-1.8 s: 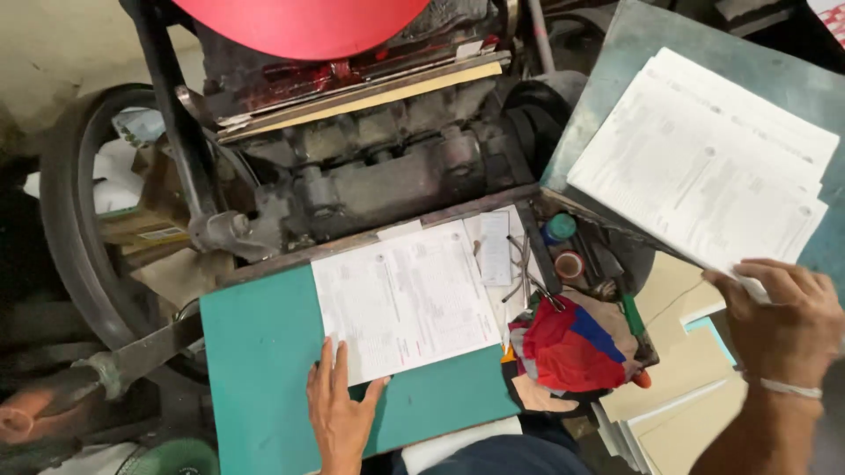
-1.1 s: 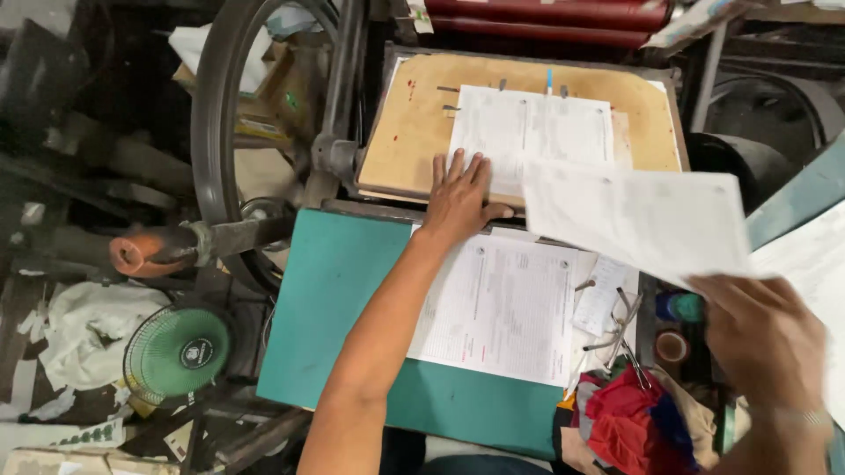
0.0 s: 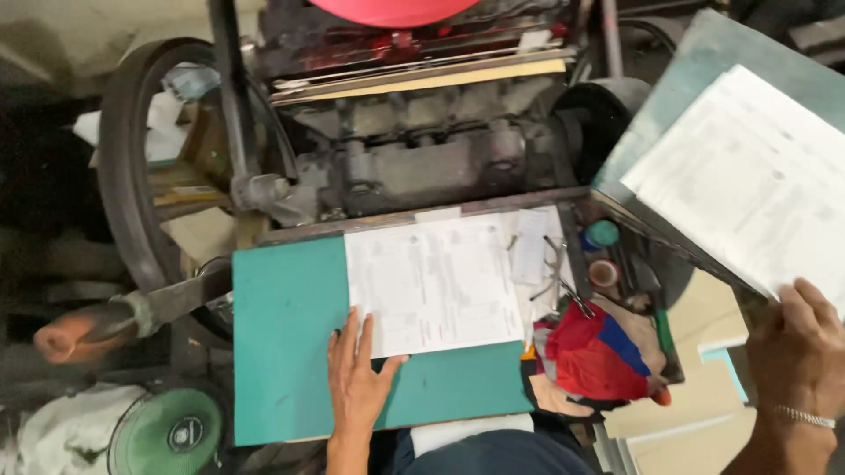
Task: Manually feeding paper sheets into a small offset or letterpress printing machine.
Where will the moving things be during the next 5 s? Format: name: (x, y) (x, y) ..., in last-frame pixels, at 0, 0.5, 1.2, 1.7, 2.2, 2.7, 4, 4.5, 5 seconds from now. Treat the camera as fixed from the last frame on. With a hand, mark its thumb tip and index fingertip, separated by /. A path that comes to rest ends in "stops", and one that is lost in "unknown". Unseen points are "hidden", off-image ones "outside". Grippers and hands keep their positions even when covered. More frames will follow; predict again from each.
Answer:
printed paper form: hidden hidden (412, 261) (422, 289) (422, 289) (422, 289) hidden hidden hidden
printed paper form: (743, 191) (696, 212) (441, 127) (441, 168) (439, 222) (438, 290) stops
printed paper form: hidden hidden hidden hidden hidden (648, 163) hidden hidden (437, 207)
printed paper form: hidden hidden hidden hidden hidden hidden (752, 187) (677, 206) (463, 130)
left hand: (402, 360)/(366, 318) (405, 264)/(384, 238) (358, 321)/(369, 301) (409, 371)/(369, 320) (408, 344)/(375, 298) (433, 212)/(410, 178) (408, 361)/(374, 313) (409, 260)/(395, 241) (384, 241)/(393, 224)
right hand: (781, 304)/(786, 303) (753, 317)/(748, 291) (506, 136)/(496, 136) (571, 223)/(570, 200) unknown

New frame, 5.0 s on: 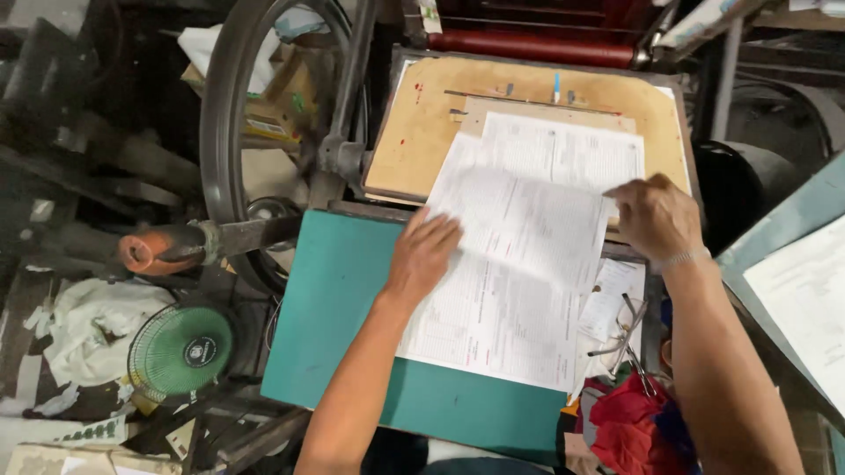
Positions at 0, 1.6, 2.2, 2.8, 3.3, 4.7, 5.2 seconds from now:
printed paper form: (508, 227) (506, 316) hidden hidden hidden hidden hidden
printed paper form: (562, 156) (555, 141) (481, 296) (494, 304) (494, 304) hidden hidden
printed paper form: (808, 303) (756, 276) (545, 142) hidden hidden (513, 290) (513, 290)
printed paper form: hidden hidden (785, 316) outside (817, 303) hidden hidden
printed paper form: hidden hidden hidden hidden hidden (789, 277) (732, 248)
left hand: (442, 244)/(457, 230) (525, 236)/(515, 191) (394, 337)/(414, 321) (436, 369)/(413, 316) (444, 355)/(415, 297) (446, 358)/(423, 304) (429, 285)/(408, 240)
right hand: (623, 199)/(608, 198) (832, 384)/(821, 374) (602, 176)/(593, 171) (839, 433)/outside (821, 427)/(840, 423) (735, 314)/(767, 310) unknown

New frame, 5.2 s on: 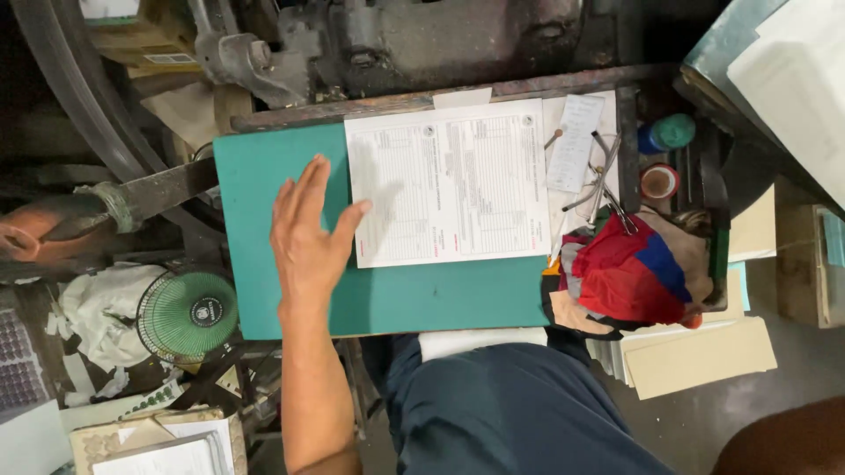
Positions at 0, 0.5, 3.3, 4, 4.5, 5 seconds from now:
printed paper form: hidden outside (528, 203) (528, 203) hidden hidden
printed paper form: (745, 46) (668, 27) (416, 199) (416, 199) (456, 223) (443, 206)
green-handled ink knife: hidden hidden hidden hidden (706, 252) (682, 86)
left hand: (367, 207)/(322, 161) (470, 63)/outside (31, 271)/outside (314, 197)/(232, 121) (408, 301)/(362, 213) (306, 239)/(302, 223)

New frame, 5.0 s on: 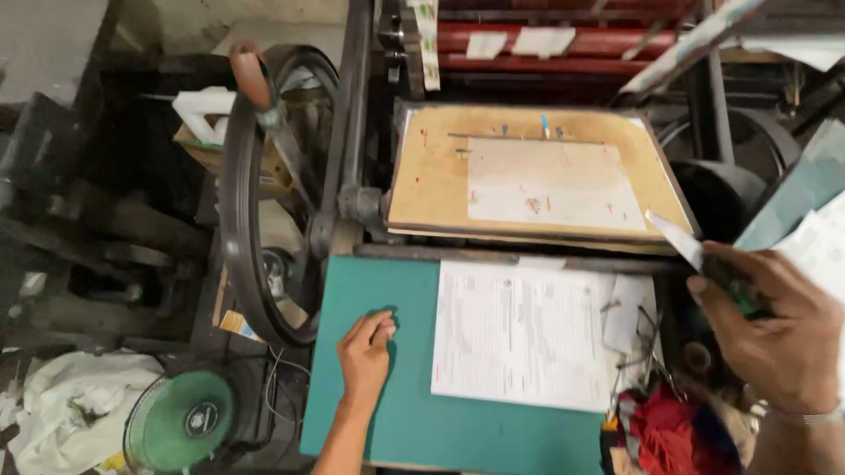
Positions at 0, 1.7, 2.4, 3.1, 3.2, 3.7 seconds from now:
green-handled ink knife: (706, 264) outside outside (723, 354) (725, 349) hidden
white foam pad: (518, 452) (518, 452) (518, 452) (499, 351) (500, 355) (505, 424)
right hand: (703, 277)/(718, 253) outside outside (732, 354)/(750, 370) (735, 354)/(757, 362) (678, 333)/(678, 309)

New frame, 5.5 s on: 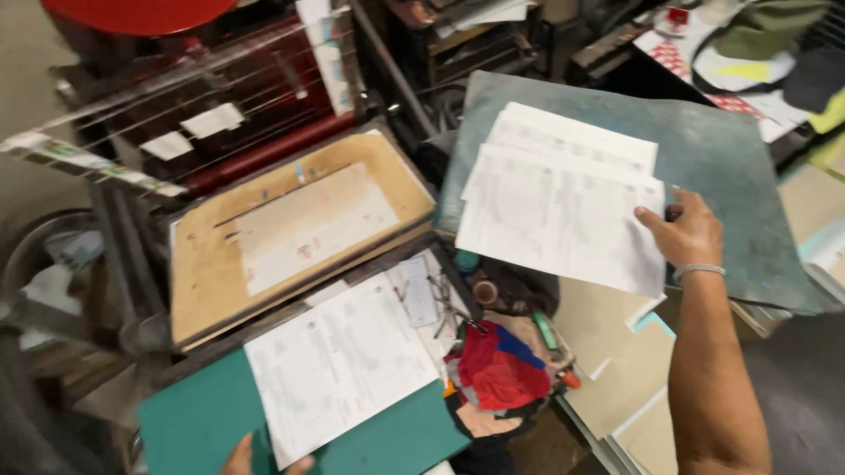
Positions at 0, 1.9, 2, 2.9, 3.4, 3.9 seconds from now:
printed paper form: (564, 222) hidden (374, 214) hidden hidden (346, 352)
printed paper form: hidden hidden hidden (537, 203) (582, 210) (479, 228)
left hand: (313, 457)/(269, 418) (44, 274)/outside (48, 277)/outside outside (310, 411)/(269, 398) (338, 288)/(308, 258)

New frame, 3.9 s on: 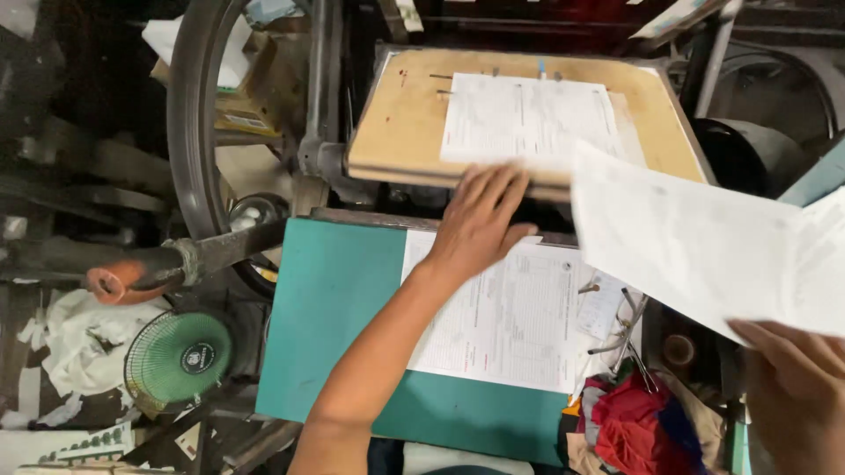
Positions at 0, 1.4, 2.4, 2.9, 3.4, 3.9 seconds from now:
printed paper form: (700, 251) hidden (510, 173) (496, 303) stops
printed paper form: hidden outside (601, 157) (527, 114) hidden hidden
printed paper form: hidden hidden hidden (780, 327) outside (806, 304)
left hand: (526, 228)/(518, 178) (435, 359)/(405, 298) (484, 214)/(484, 187) (438, 367)/(421, 323) (442, 369)/(411, 314) (461, 301)/(442, 264)
right hand: (742, 344)/(736, 328) outside (677, 215)/(653, 211) (569, 186)/(564, 151) outside (814, 456)/(811, 419)

